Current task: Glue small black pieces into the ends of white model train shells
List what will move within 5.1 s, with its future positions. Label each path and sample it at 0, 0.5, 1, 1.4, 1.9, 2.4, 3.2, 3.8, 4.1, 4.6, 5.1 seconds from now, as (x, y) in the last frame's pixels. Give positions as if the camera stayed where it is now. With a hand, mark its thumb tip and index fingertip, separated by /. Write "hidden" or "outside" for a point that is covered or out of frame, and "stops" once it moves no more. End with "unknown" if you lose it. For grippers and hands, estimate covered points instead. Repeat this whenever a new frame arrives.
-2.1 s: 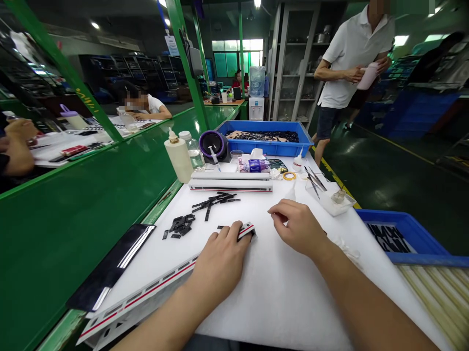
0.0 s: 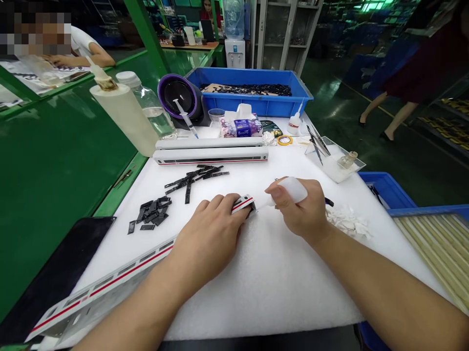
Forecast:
white model train shell with red stripe: (150, 264) (149, 264) (149, 264) (148, 263) (148, 260) (148, 260) (148, 262) (148, 261) (153, 255) (160, 252) (145, 262)
small white glue squeeze bottle: (289, 191) (286, 192) (285, 192) (285, 192) (286, 189) (288, 190) (342, 145) (289, 166) (291, 163) stops
thin dark applicator stick: hidden hidden hidden hidden hidden hidden hidden hidden hidden (348, 149) (319, 167)
right hand: (269, 187)/(270, 202) (267, 186)/(267, 201) (268, 187)/(267, 202) (267, 187)/(269, 205) (268, 185)/(274, 205) (270, 184)/(278, 206) (348, 133)/(321, 147) (290, 172)/(287, 162) (314, 160)/(319, 136) (354, 144)/(351, 147) unknown

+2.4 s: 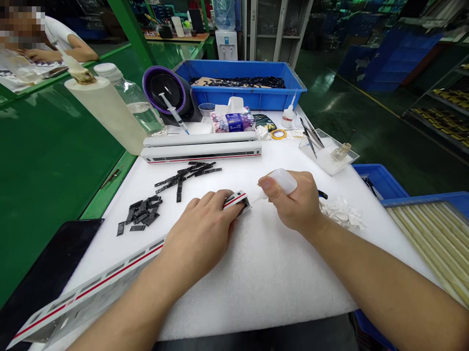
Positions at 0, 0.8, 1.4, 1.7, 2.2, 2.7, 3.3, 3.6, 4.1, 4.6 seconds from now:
white model train shell with red stripe: (138, 261) (137, 263) (137, 262) (143, 256) (151, 253) (135, 263) (135, 262) (136, 260) (140, 257) (147, 254)
small white glue squeeze bottle: (278, 183) (333, 135) (282, 160) stops
thin dark applicator stick: hidden hidden hidden hidden (341, 141) (312, 160) (254, 197) (253, 196) (256, 193) hidden
right hand: (260, 178)/(270, 201) (339, 122)/(313, 139) (283, 166)/(281, 156) (307, 152)/(312, 128) (347, 135)/(344, 139) unknown

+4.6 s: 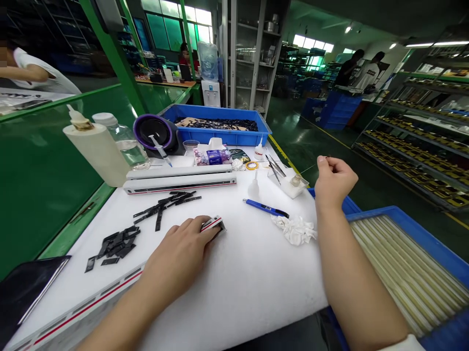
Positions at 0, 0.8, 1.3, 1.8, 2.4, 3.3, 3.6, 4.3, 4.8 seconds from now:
white model train shell with red stripe: (125, 285) (121, 282) (126, 282) (166, 273) (177, 267) (183, 256) (182, 257) (185, 248) (194, 251)
small black plastic piece: (221, 225) hidden hidden hidden hidden hidden hidden (246, 223) (252, 231)
small black plastic piece: hidden hidden hidden (177, 239) (177, 238) outside (73, 326) hidden hidden
left hand: (212, 239)/(220, 232) (213, 231)/(219, 224) (215, 232)/(220, 224) (238, 266)/(245, 255) (178, 243)/(186, 240) outside (65, 340)/(85, 327) (93, 319)/(98, 302) (118, 300)/(109, 299)
right hand: (323, 158)/(321, 161) (255, 197)/(249, 200) (253, 198)/(248, 202) (245, 217)/(237, 216) (239, 241)/(226, 234) (230, 233)/(220, 218) (229, 233)/(220, 223) (252, 198)/(252, 196) (248, 187)/(251, 182)

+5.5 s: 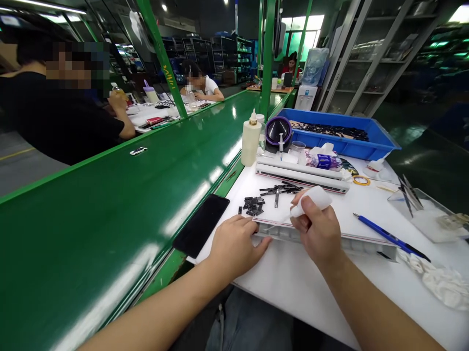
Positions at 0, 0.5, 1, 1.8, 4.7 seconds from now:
small white glue squeeze bottle: (311, 202) (283, 220) (282, 220) (282, 220) (373, 205)
small black plastic piece: (383, 254) (387, 256) (389, 257) (390, 256) (393, 258)
right hand: (303, 199)/(295, 205) (271, 217)/(276, 233) (271, 215)/(281, 236) (272, 214)/(286, 236) unknown

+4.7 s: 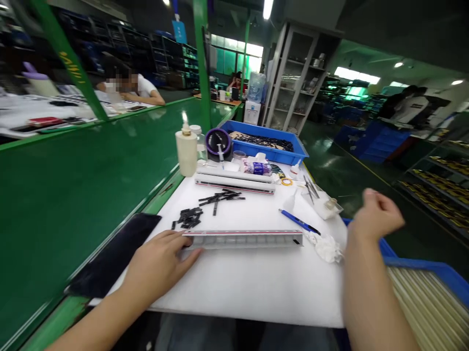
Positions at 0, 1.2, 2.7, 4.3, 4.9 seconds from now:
white model train shell with red stripe: (242, 239) (241, 243) (240, 241) (261, 191) (251, 235)
left hand: (200, 248)/(191, 245) (198, 252)/(187, 254) (197, 247)/(187, 249) (167, 200)/(152, 184) (236, 247)/(247, 242)

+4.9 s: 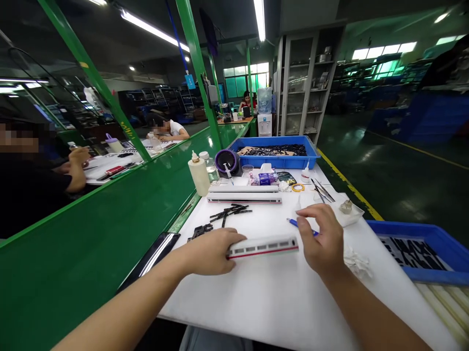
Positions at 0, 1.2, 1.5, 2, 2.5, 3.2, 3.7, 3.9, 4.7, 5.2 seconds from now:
white model train shell with red stripe: (245, 250) (229, 252) stops
black plastic strip: hidden (271, 230) (281, 236) (265, 226) (276, 220) (284, 239) (278, 237) (279, 241) (247, 225) hidden
small black plastic piece: hidden hidden (286, 231) (299, 254) (290, 272) stops
small black plastic piece: hidden hidden hidden hidden hidden hidden hidden (284, 236) (284, 262) (290, 224)
left hand: (230, 262)/(243, 256) (269, 235)/(266, 246) (277, 238)/(283, 244) (266, 227)/(266, 232) (268, 214)/(264, 218) (278, 242)/(283, 244) (280, 240)/(278, 240) (281, 246)/(279, 248) (247, 229)/(248, 234) (237, 242)/(242, 229)
right hand: (303, 218)/(298, 217) (277, 225)/(275, 228) (285, 227)/(289, 233) (296, 251)/(298, 258) (286, 224)/(284, 224) (289, 230)/(291, 237) (285, 239)/(283, 243) (285, 225)/(291, 241) (289, 268)/(284, 271) (298, 230)/(294, 231)

